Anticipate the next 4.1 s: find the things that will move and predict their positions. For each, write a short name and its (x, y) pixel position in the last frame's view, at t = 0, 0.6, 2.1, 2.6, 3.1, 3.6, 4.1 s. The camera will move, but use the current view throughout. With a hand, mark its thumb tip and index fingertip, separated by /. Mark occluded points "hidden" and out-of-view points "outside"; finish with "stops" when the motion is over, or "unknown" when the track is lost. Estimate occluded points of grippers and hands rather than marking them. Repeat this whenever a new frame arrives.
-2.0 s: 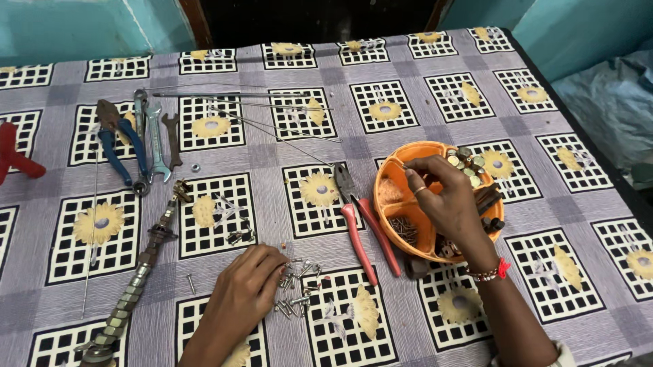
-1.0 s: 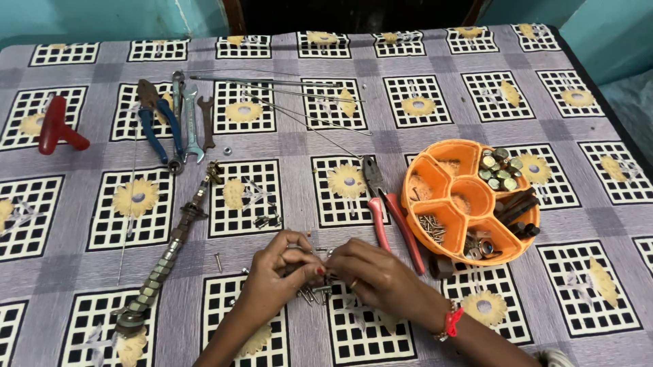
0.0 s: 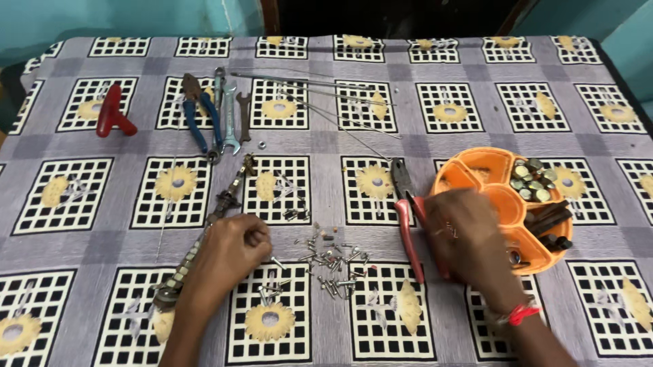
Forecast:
silver screw: (278, 263) (278, 263) (278, 262) (376, 229) (491, 190) (490, 180) hidden
left hand: (262, 246)/(260, 238) (349, 267)/(341, 262) (270, 269)/(274, 258) (339, 289)/(342, 286) (303, 250)/(304, 253) (293, 247)/(292, 244) (307, 269)/(301, 254)
right hand: (428, 216)/(431, 210) (352, 295)/(358, 263) (343, 296)/(341, 276) (349, 298)/(347, 280) (502, 186)/(490, 203) (483, 182)/(488, 175) (465, 192)/(466, 191)

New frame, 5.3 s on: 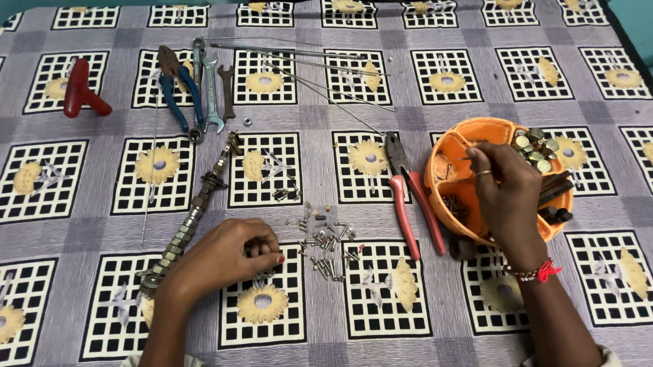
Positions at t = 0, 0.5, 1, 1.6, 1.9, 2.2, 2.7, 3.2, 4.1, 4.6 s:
left hand: (275, 262)/(270, 261) (271, 275)/(267, 268) (257, 287)/(231, 293) (330, 278)/(333, 276) (329, 270)/(329, 257) (332, 289)/(338, 269) (327, 274)/(317, 264) (316, 255)/(313, 251) (310, 264)/(305, 262) (320, 253)/(323, 248)
right hand: (471, 151)/(475, 151) (456, 160)/(457, 159) (422, 183)/(423, 180) (353, 285)/(328, 258) (395, 237)/(386, 224) (443, 168)/(448, 158) (434, 180)/(438, 172) (361, 256)/(346, 237) (491, 163)/(482, 144) (437, 208)/(427, 206)

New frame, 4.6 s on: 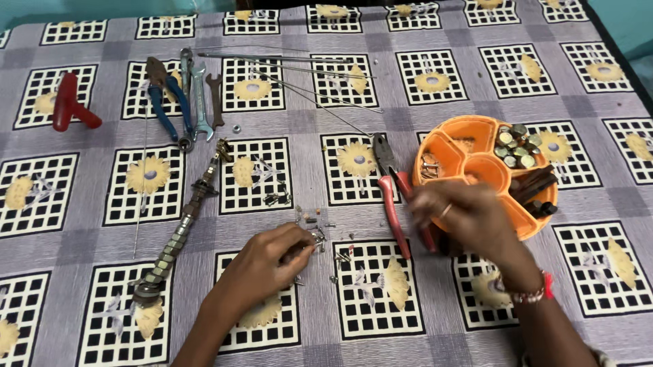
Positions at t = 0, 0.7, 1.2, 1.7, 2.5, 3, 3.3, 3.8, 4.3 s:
silver screw: hidden (336, 257) (448, 152) hidden hidden hidden hidden hidden hidden
left hand: (309, 253)/(312, 248) (325, 262)/(328, 261) (291, 237)/(293, 233) (278, 292)/(288, 275) (282, 281)/(284, 271) (268, 297)/(252, 303) (269, 302)/(251, 305) (258, 299)/(251, 303) (257, 296)/(240, 295)
right hand: (422, 203)/(412, 200) (352, 262)/(345, 257) (448, 152)/(452, 154) (407, 184)/(409, 182) (345, 258)/(346, 249) (335, 272)/(313, 246) (337, 271)/(317, 246) (384, 199)/(379, 185) (468, 143)/(462, 141)

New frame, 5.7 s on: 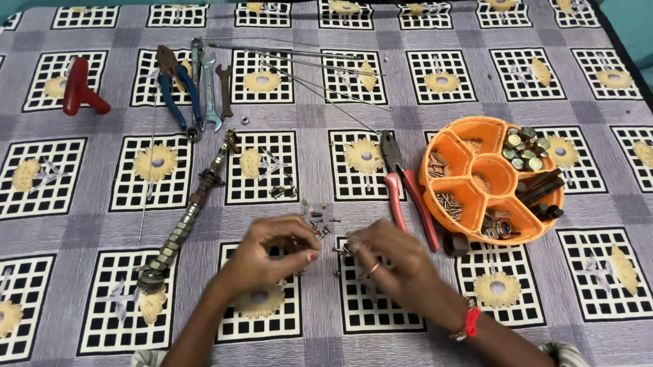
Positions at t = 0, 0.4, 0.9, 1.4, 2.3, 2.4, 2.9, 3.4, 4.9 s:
silver screw: hidden hidden hidden hidden (339, 249) (365, 226) (439, 159) hidden hidden
left hand: (314, 257)/(315, 253) (290, 262)/(291, 246) (286, 262)/(290, 254) (285, 254)/(286, 248) (328, 251)/(338, 246) (308, 239)/(316, 231) (274, 267)/(250, 262) (265, 267)/(258, 266) (271, 269)/(258, 273)
right hand: (357, 247)/(352, 245) (466, 155)/(467, 144) (459, 163)/(465, 150) (461, 164)/(465, 158) (356, 253)/(344, 243) (398, 222)/(372, 228) (451, 161)/(457, 156) (444, 168)/(452, 164) (365, 252)/(347, 225)

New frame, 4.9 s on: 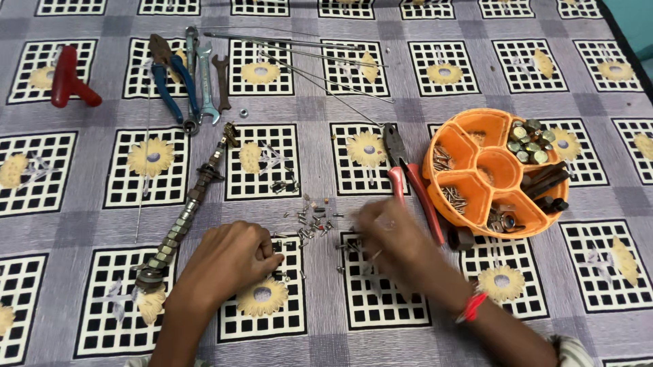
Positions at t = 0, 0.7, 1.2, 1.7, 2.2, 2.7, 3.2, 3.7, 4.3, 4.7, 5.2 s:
left hand: (273, 263)/(260, 267) (263, 258)/(264, 258) (329, 258)/(330, 251) (325, 254)/(326, 251) (296, 227)/(299, 221) (290, 227)/(296, 221) (273, 238)/(275, 232) (286, 235)/(285, 229) (294, 232)/(295, 227) (296, 230)/(298, 225) (298, 232)/(302, 225)
right hand: (369, 245)/(351, 219) (459, 160)/(464, 143) (373, 243)/(377, 227) (371, 244)/(359, 239) (461, 163)/(466, 153) (423, 186)/(428, 181) (364, 234)/(362, 222) (356, 258)/(352, 238) (358, 247)/(355, 232) (447, 186)/(446, 182) (410, 197)/(414, 201)

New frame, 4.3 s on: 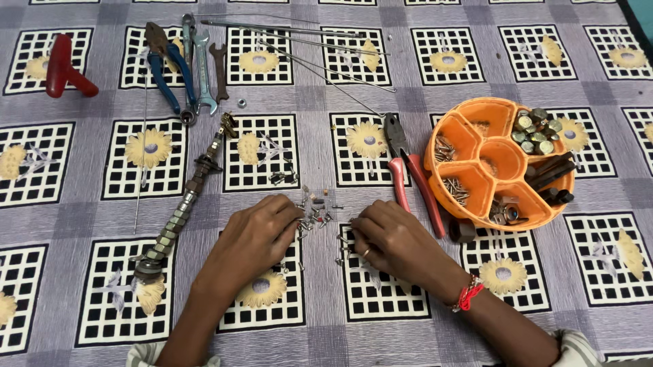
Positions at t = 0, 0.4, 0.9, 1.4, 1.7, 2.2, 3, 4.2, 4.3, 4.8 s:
left hand: (294, 224)/(296, 219) (297, 222)/(298, 217) (298, 224)/(302, 217) (303, 233)/(306, 227) (297, 227)/(297, 218) (292, 220)/(292, 212) (173, 144)/(181, 135) (272, 189)/(273, 182) (277, 195)/(280, 188) (268, 198)/(271, 194)
right hand: (359, 240)/(356, 224) (451, 178)/(450, 174) (413, 189)/(417, 193) (360, 243)/(336, 223) (348, 230)/(330, 213) (270, 176)/(259, 164) (312, 260)/(297, 238) (299, 140)/(282, 113) (286, 118)/(258, 89) (300, 140)/(275, 127)

